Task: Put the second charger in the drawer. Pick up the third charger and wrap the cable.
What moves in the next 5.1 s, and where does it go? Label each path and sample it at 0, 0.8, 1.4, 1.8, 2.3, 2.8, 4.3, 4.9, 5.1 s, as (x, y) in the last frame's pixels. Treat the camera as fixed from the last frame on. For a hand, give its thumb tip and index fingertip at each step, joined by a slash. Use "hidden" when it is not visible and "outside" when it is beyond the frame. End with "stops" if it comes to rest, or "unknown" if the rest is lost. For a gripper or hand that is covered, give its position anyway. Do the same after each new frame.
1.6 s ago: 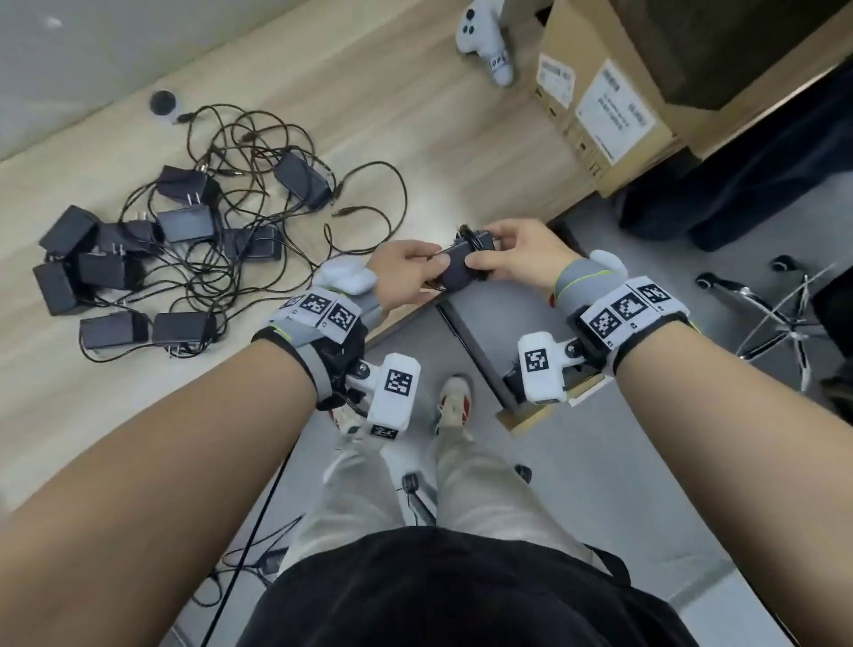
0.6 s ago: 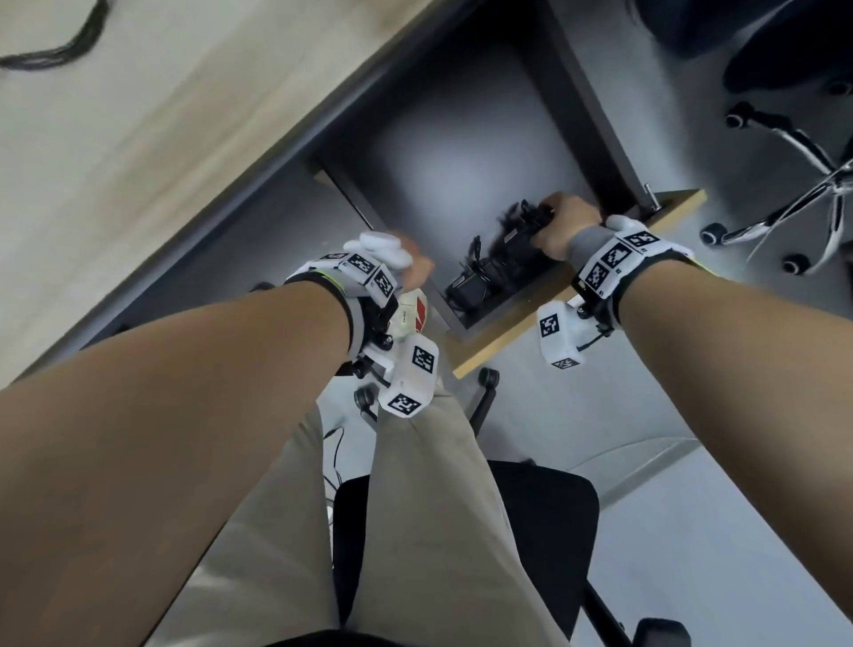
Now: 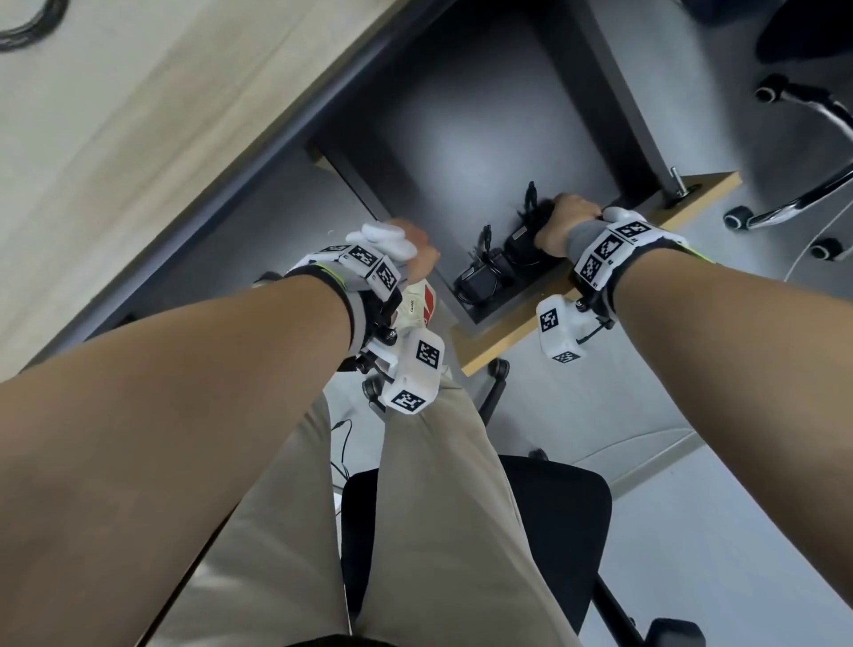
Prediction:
left hand: (431, 249)/(422, 241) (211, 100)/(188, 112) outside unknown
right hand: (548, 236)/(562, 219) (257, 10)/(241, 10) outside outside outside unknown

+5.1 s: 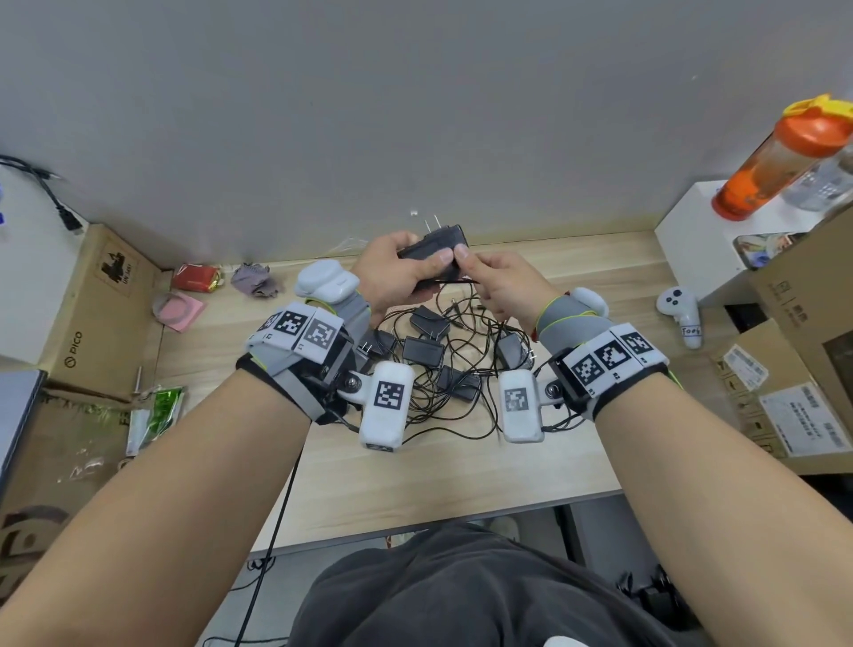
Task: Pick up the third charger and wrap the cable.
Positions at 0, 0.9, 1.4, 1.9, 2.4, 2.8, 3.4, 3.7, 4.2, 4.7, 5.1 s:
black charger with cable (third): (436, 251) (432, 270) (423, 273) (439, 295) (442, 261) (409, 240) (447, 269) (444, 243) (420, 239) (452, 258) (443, 225)
left hand: (448, 252)/(435, 253) (457, 245)/(444, 266) (459, 278)/(424, 268) (471, 316)/(441, 301) (470, 273)/(438, 262) (448, 238)/(406, 237) (469, 290)/(441, 269) (471, 256)/(438, 243) (453, 243)/(411, 235) (478, 275)/(442, 252) (469, 236)/(433, 224)
right hand: (457, 245)/(448, 278) (451, 249)/(444, 267) (464, 275)/(475, 288) (457, 245)/(475, 255) (456, 246)/(462, 274) (429, 268)/(427, 291) (457, 225)/(469, 238) (463, 234)/(460, 259) (435, 251)/(437, 270) (460, 210)/(467, 220) (458, 236)/(453, 256)

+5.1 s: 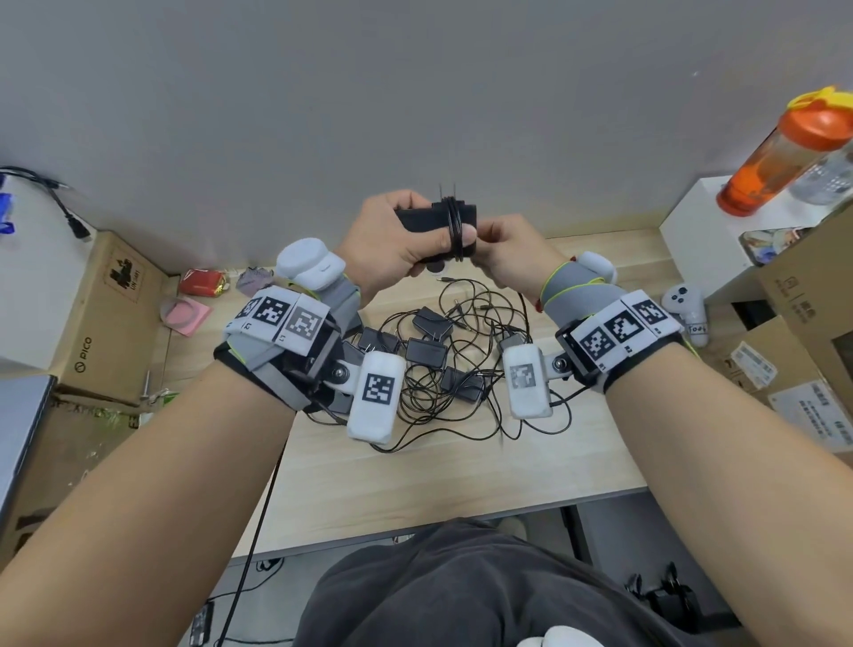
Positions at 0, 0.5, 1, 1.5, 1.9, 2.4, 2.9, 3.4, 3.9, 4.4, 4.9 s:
black charger with cable (third): (440, 227) (414, 243) (446, 266) (442, 222) (406, 236) (427, 253) (432, 232) (436, 241) (433, 243) (424, 253) (436, 262)
left hand: (466, 237)/(429, 226) (439, 249)/(403, 239) (477, 284)/(437, 261) (470, 232)/(427, 225) (441, 233)/(396, 234) (445, 264)/(439, 248) (435, 233)/(434, 221) (439, 236)/(430, 224) (432, 239)/(425, 227) (425, 223)/(428, 244) (462, 257)/(444, 260)
right hand: (455, 237)/(452, 257) (439, 244)/(441, 265) (459, 220)/(471, 227) (452, 250)/(451, 273) (443, 268)/(439, 284) (463, 234)/(451, 234) (435, 240)/(446, 272) (442, 230)/(471, 231) (451, 253)/(461, 223) (455, 236)/(455, 220) (466, 225)/(472, 221)

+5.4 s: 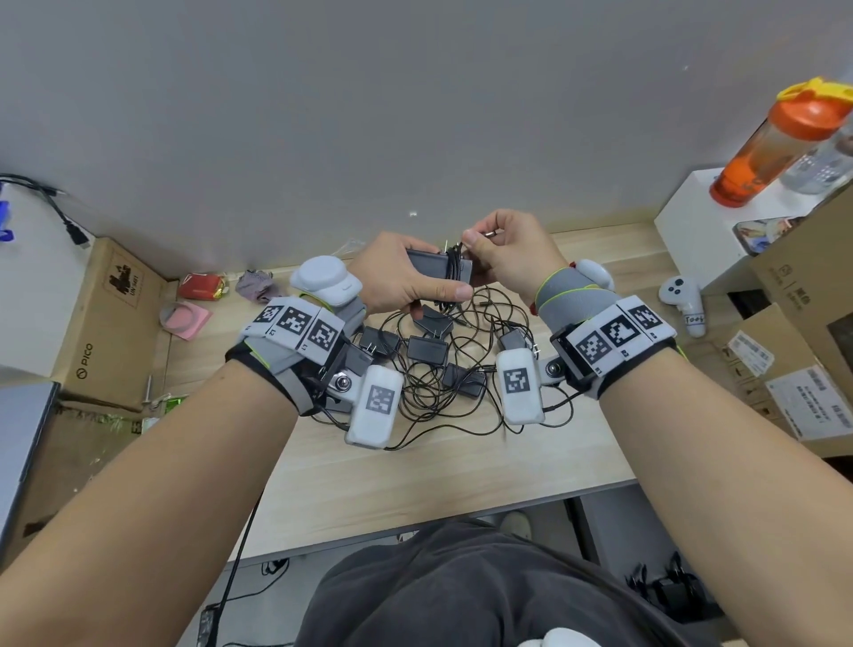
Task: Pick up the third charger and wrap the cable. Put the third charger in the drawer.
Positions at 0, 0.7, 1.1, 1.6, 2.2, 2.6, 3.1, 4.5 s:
black charger with cable (third): (441, 271) (454, 317) (545, 338) (681, 468) (703, 550) (728, 577) (715, 576) hidden
left hand: (472, 289)/(457, 266) (492, 308)/(470, 307) (529, 270)/(501, 316) (637, 437)/(637, 440) (656, 548)/(652, 536) (630, 563)/(619, 554) (624, 564)/(612, 556) (587, 443)/(579, 448)
right hand: (461, 235)/(470, 239) (482, 286)/(474, 295) (514, 309)/(506, 311) (634, 453)/(635, 444) (692, 545)/(691, 533) (737, 581)/(745, 563) (727, 583)/(739, 568) (607, 427)/(609, 438)

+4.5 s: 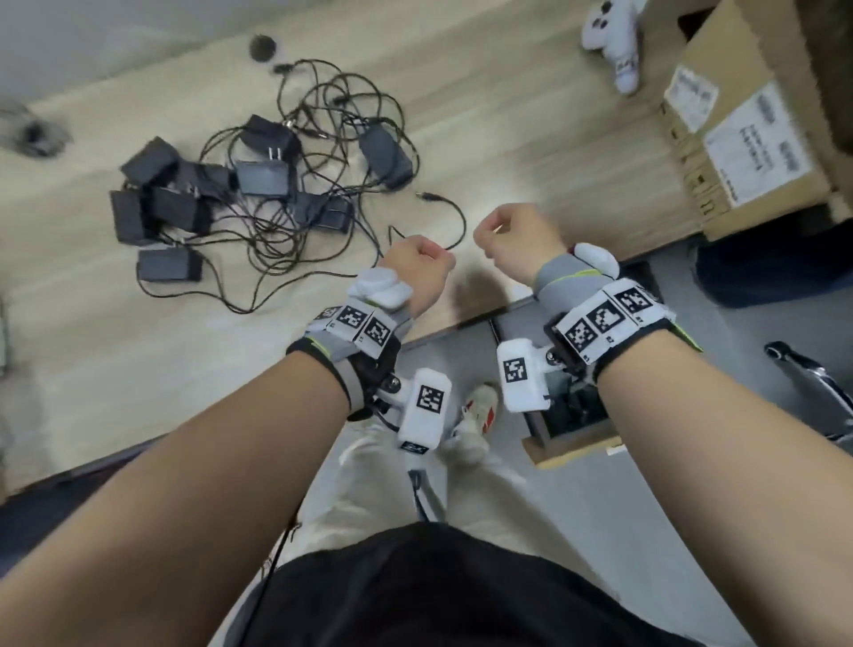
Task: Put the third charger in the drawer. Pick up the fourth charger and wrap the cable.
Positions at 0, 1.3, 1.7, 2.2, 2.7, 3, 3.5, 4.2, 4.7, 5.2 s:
black charger with cable (fourth): (169, 264) (138, 251) (92, 167) outside outside outside outside outside outside outside
left hand: (455, 256)/(449, 264) (167, 246)/(144, 266) (100, 191)/(107, 208) outside/(118, 52) outside outside outside outside outside outside
right hand: (481, 230)/(482, 243) (192, 202)/(193, 208) (127, 154)/(150, 175) outside outside outside outside/(49, 60) outside outside outside

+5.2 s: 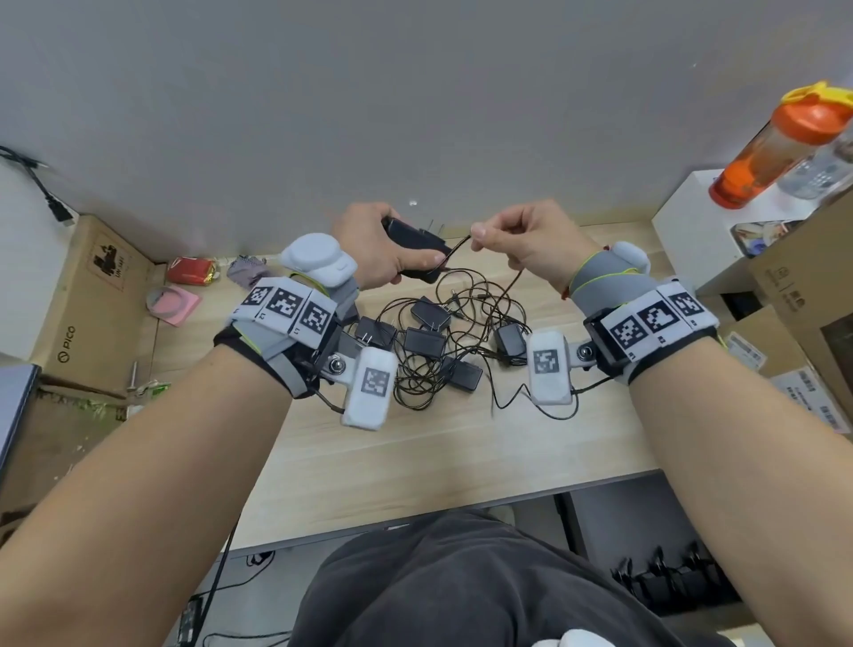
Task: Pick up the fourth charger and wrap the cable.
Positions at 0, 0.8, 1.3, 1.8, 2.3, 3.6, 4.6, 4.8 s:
black charger with cable (fourth): (416, 249) (442, 217) (415, 215) (431, 246) (448, 224) (432, 248) (414, 228) (429, 250)
left hand: (449, 254)/(412, 237) (465, 215)/(433, 211) (448, 205)/(406, 207) (454, 252)/(421, 231) (474, 227)/(440, 217) (457, 256)/(424, 237) (445, 228)/(406, 219) (456, 256)/(420, 236)
right hand: (464, 225)/(471, 247) (453, 232)/(454, 260) (429, 249)/(426, 272) (462, 199)/(463, 219) (464, 209)/(463, 231) (464, 211)/(482, 215) (435, 228)/(430, 251) (458, 214)/(457, 231)

